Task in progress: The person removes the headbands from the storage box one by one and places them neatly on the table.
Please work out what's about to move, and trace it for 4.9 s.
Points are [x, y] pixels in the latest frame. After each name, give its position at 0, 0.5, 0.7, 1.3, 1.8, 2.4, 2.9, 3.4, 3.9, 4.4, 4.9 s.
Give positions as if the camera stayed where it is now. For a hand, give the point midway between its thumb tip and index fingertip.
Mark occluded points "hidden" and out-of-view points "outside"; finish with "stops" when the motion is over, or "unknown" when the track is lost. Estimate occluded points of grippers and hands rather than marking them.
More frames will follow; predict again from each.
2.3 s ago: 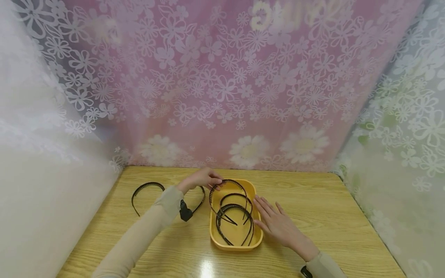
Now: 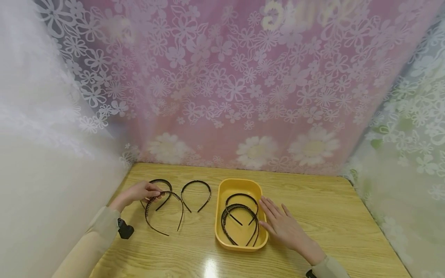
black toothed headband: [164, 212] [153, 225] [149, 229] [145, 235] stops
left hand: [167, 194] [160, 205] [159, 208] [158, 213] [157, 213] [164, 191] [176, 185] [194, 183] [214, 180] [230, 179] [240, 184]

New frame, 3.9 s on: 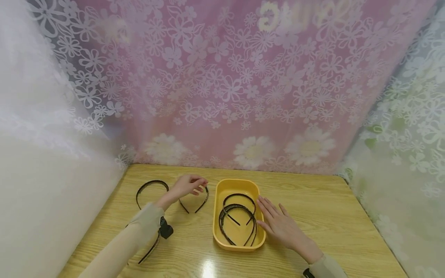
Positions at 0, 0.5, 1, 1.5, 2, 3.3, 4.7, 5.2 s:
black toothed headband: [239, 208] [239, 208] [239, 208] [239, 208] [239, 208] [241, 211] [228, 194] [213, 190]
left hand: [211, 181] [228, 180] [238, 184] [241, 187] [235, 194] [243, 192] [226, 177] [210, 172]

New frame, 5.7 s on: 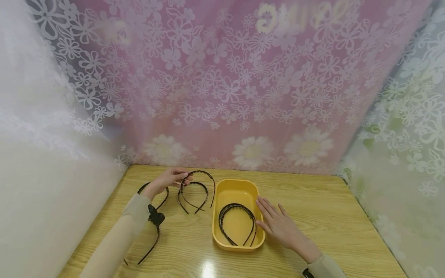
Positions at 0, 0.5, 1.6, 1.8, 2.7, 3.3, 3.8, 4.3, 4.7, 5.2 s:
black toothed headband: [198, 189] [190, 197] [189, 233] [189, 234] [187, 238] stops
left hand: [194, 173] [187, 180] [192, 212] [192, 213] [191, 218] [192, 207] [198, 197] [212, 196] [221, 201] [224, 203]

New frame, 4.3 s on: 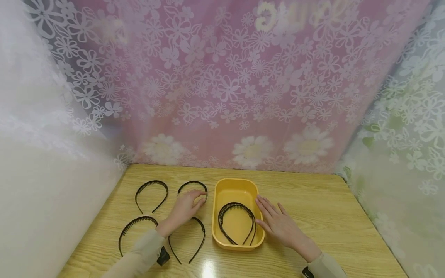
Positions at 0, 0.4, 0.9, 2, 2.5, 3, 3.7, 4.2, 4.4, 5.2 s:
black toothed headband: [237, 222] [237, 222] [237, 222] [237, 222] [237, 222] [237, 221] [238, 221] [238, 219] [238, 215] [251, 195]
left hand: [211, 196] [221, 201] stops
right hand: [261, 210] [261, 210] [260, 209] [243, 194] [243, 203] [246, 205] [243, 201] [246, 199] [248, 194] [264, 177]

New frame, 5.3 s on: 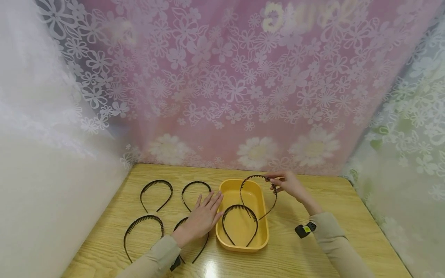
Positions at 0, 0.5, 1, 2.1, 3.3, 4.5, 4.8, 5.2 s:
black toothed headband: [259, 195] [279, 191] [288, 196] [287, 206] [283, 208] stops
right hand: [272, 178] [293, 174] [302, 179] [296, 189] [291, 192] [287, 175] [279, 172] [265, 174]

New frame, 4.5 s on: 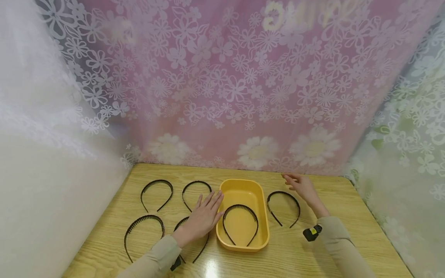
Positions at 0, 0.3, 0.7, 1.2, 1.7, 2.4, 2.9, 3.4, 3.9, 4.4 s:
black toothed headband: [241, 224] [241, 224] [241, 224] [241, 224] [241, 224] [240, 225] [240, 223] [240, 222] [243, 215] [251, 205]
right hand: [288, 174] [279, 172] [266, 173] [250, 185] [245, 196] [244, 203] [245, 201] [248, 203] [252, 195] [261, 185]

